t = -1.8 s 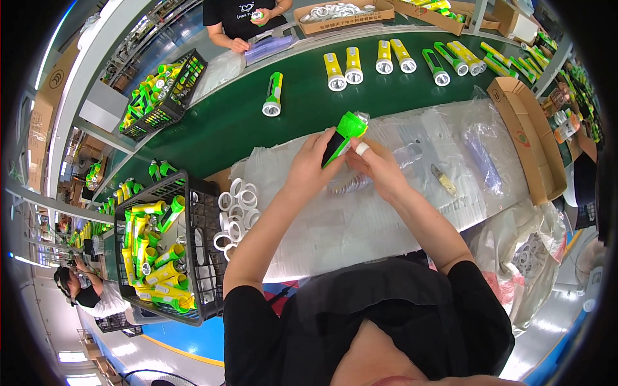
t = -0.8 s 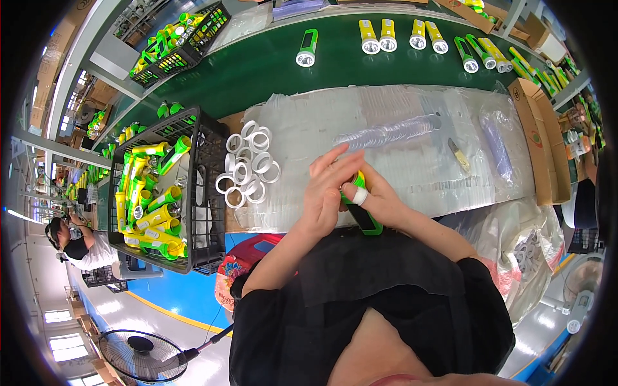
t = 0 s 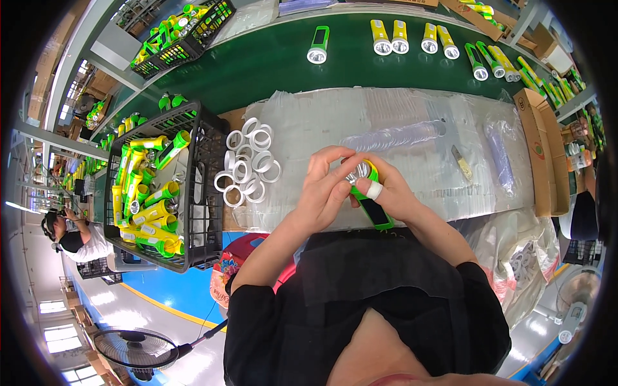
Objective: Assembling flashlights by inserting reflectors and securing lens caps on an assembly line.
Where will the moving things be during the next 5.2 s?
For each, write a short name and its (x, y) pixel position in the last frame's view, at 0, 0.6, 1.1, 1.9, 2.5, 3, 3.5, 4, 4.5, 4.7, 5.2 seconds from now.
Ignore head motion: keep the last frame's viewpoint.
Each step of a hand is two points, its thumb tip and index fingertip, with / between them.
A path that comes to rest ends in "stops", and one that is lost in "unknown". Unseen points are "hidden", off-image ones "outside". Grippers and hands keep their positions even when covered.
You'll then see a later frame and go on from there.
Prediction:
green and yellow flashlight: (371, 196) (353, 198) (362, 163) (366, 165) (376, 165) (379, 168) (382, 170) (380, 169) (363, 198) (362, 158) (378, 47)
white lens cap ring: hidden hidden (279, 150) (347, 148) (378, 143) (386, 143) (392, 143) (387, 138) (357, 170) (354, 154) (374, 59)
clear plastic lens: (356, 171) (358, 157) (360, 147) hidden hidden hidden hidden hidden hidden hidden hidden
left hand: (352, 182)/(360, 155) (335, 182)/(343, 156) (288, 156)/(285, 154) (349, 171)/(343, 148) (375, 170)/(370, 140) (390, 165)/(379, 141) (392, 159)/(384, 138) (385, 159)/(384, 135) (380, 176)/(375, 152) (381, 163)/(379, 131) (214, 101)/(200, 104)
right hand: (356, 178)/(348, 160) (340, 179)/(328, 166) (352, 156)/(346, 135) (349, 156)/(345, 132) (386, 154)/(383, 125) (397, 157)/(393, 137) (385, 147)/(393, 123) (380, 153)/(392, 122) (351, 212)/(346, 196) (369, 175)/(352, 148) (389, 45)/(374, 38)

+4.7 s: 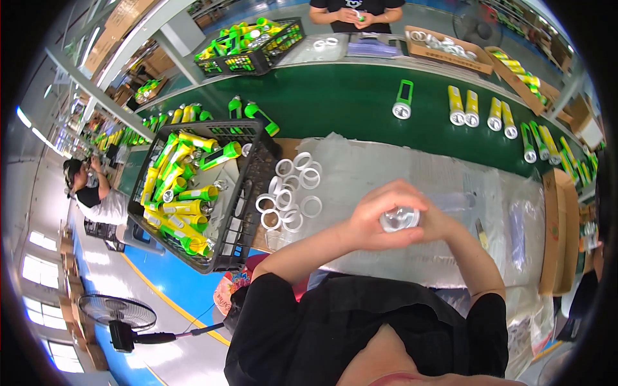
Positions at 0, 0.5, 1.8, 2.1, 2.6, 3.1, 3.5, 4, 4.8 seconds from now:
green and yellow flashlight: (402, 220) (430, 110) (448, 118) stops
green and yellow flashlight: (262, 118) (250, 120) (391, 272) (410, 259) (401, 259) (381, 261) (396, 229) (404, 233) (414, 240)
white lens cap ring: (399, 218) (425, 121) (443, 127) stops
white lens cap ring: hidden hidden (311, 207) (311, 207) (311, 207) (311, 207) (340, 205) (386, 202) (417, 212)
clear plastic lens: hidden hidden hidden hidden (393, 231) (394, 218) (394, 209) hidden hidden
left hand: (415, 227)/(421, 201) (268, 122)/(254, 120) (387, 259)/(400, 230) (391, 209)/(387, 181) (387, 235)/(398, 214) (373, 235)/(384, 213) (320, 210)/(327, 185) (385, 225)/(389, 201) (414, 233)/(415, 207)
right hand: (400, 233)/(392, 205) (440, 108)/(428, 99) (376, 241)/(369, 225) (411, 223)/(400, 211) (391, 234)/(384, 219) (378, 232)/(370, 216) (387, 214)/(386, 196) (387, 216)/(385, 197) (422, 222)/(421, 197)

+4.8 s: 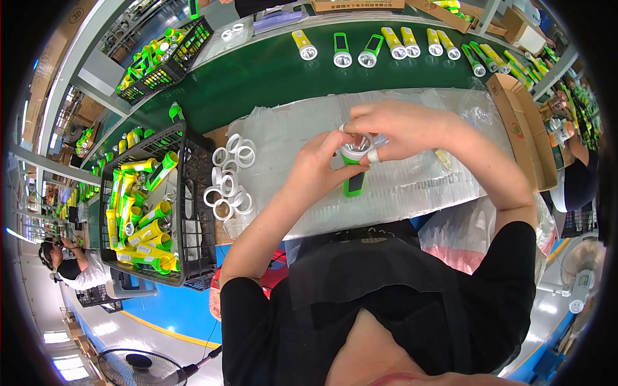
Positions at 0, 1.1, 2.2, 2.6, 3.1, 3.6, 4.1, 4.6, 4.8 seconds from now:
green and yellow flashlight: (354, 168) (356, 167) (326, 97) (351, 51) (359, 49) stops
pair of green and yellow flashlights: hidden hidden hidden hidden hidden hidden (125, 182) (198, 162) (208, 160)
white lens cap ring: (355, 145) (359, 136) (351, 73) (349, 62) (360, 59) stops
pile of white rings: (229, 178) (229, 178) (229, 178) (229, 178) (229, 178) (229, 178) (238, 177) (280, 156) (285, 150)
left hand: (364, 169)/(354, 142) (366, 160)/(356, 140) (321, 165)/(319, 132) (138, 252)/(137, 231) (156, 266)/(160, 235) (142, 252)/(142, 228) (150, 187)/(121, 176) (219, 181)/(184, 167) (231, 178)/(197, 167)
right hand: (367, 154)/(356, 130) (358, 149)/(373, 127) (326, 97)/(307, 88) (363, 39)/(345, 38) (268, 98)/(250, 94) (246, 142)/(232, 136) (231, 203)/(217, 183) (286, 164)/(264, 158) (254, 164)/(232, 156)

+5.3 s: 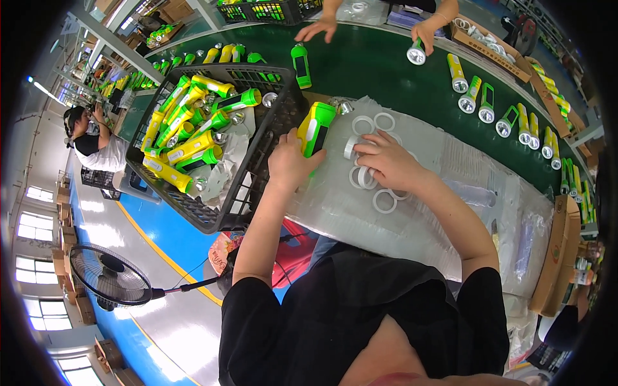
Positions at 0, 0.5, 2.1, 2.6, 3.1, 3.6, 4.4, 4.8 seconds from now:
pair of green and yellow flashlights: (314, 129) (315, 142) stops
green and yellow flashlight: hidden hidden (447, 222) (424, 250) (420, 249) (438, 246) (424, 248) (428, 246)
pile of white rings: (377, 159) (378, 162) (404, 164) stops
clear plastic lens: hidden hidden hidden hidden hidden (412, 178) (428, 222) (433, 220)
left hand: (321, 154)/(292, 128) (202, 143)/(196, 119) (328, 123)/(318, 96) (439, 193)/(454, 193) (434, 236)/(447, 220) (409, 188)/(421, 167) (421, 220)/(436, 203) (418, 179)/(422, 162)
right hand: (376, 170)/(360, 162) (407, 161)/(406, 139) (433, 219)/(439, 196) (426, 249)/(415, 225) (422, 227)/(419, 206) (451, 224)/(441, 208) (424, 229)/(419, 211) (434, 225)/(428, 208)

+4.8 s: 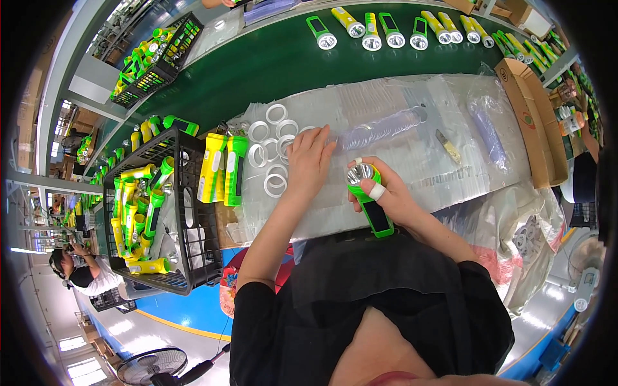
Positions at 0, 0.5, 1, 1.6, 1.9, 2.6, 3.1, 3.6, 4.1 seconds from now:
green and yellow flashlight: (371, 200) (367, 201) (362, 213) (360, 208) (364, 159) (353, 151) (356, 154) (369, 155) (371, 156)
white lens cap ring: hidden hidden hidden hidden hidden (304, 129) (337, 133) (376, 132) (377, 121)
clear plastic lens: (360, 174) (354, 176) (356, 164) (359, 149) (360, 141) (348, 137) hidden hidden hidden
left hand: (332, 144)/(328, 127) (346, 180)/(354, 157) (341, 195)/(352, 175) (341, 195)/(351, 170) (323, 137)/(323, 108) (310, 131)/(307, 128) (348, 159)/(343, 133) (382, 155)/(373, 130) (385, 145)/(377, 122)
right hand: (361, 179)/(350, 166) (355, 182)/(346, 169) (346, 200)/(334, 186) (342, 196)/(329, 176) (359, 152)/(350, 129) (342, 146)/(337, 125) (343, 146)/(339, 117) (388, 144)/(378, 119) (376, 139)/(388, 116)

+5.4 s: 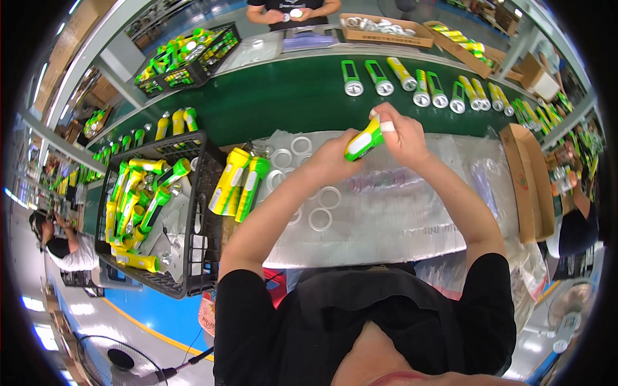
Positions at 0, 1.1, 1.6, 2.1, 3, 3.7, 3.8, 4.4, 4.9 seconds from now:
green and yellow flashlight: (365, 139) (363, 93) stops
green and yellow flashlight: (229, 180) (357, 207) (363, 238) (388, 223) (371, 239) (365, 204) (364, 204) (368, 205) (382, 208)
white lens cap ring: (378, 116) (378, 103) stops
white lens cap ring: hidden hidden hidden hidden hidden (307, 165) (314, 161) (358, 190) (388, 191)
clear plastic lens: hidden hidden hidden hidden (363, 213) (365, 189) (363, 190) hidden hidden
left hand: (364, 160)/(361, 138) (331, 164)/(338, 145) (364, 218)/(374, 204) (347, 195)/(340, 162) (359, 221)/(372, 202) (311, 182)/(314, 153) (315, 173)/(314, 149) (358, 216)/(363, 187) (390, 213)/(386, 185)
right hand: (379, 115)/(377, 113) (359, 202)/(353, 180) (357, 228)/(348, 212) (394, 194)/(381, 184) (360, 220)/(350, 208) (357, 198)/(353, 179) (355, 199)/(353, 180) (363, 204)/(359, 173) (399, 201)/(392, 174)

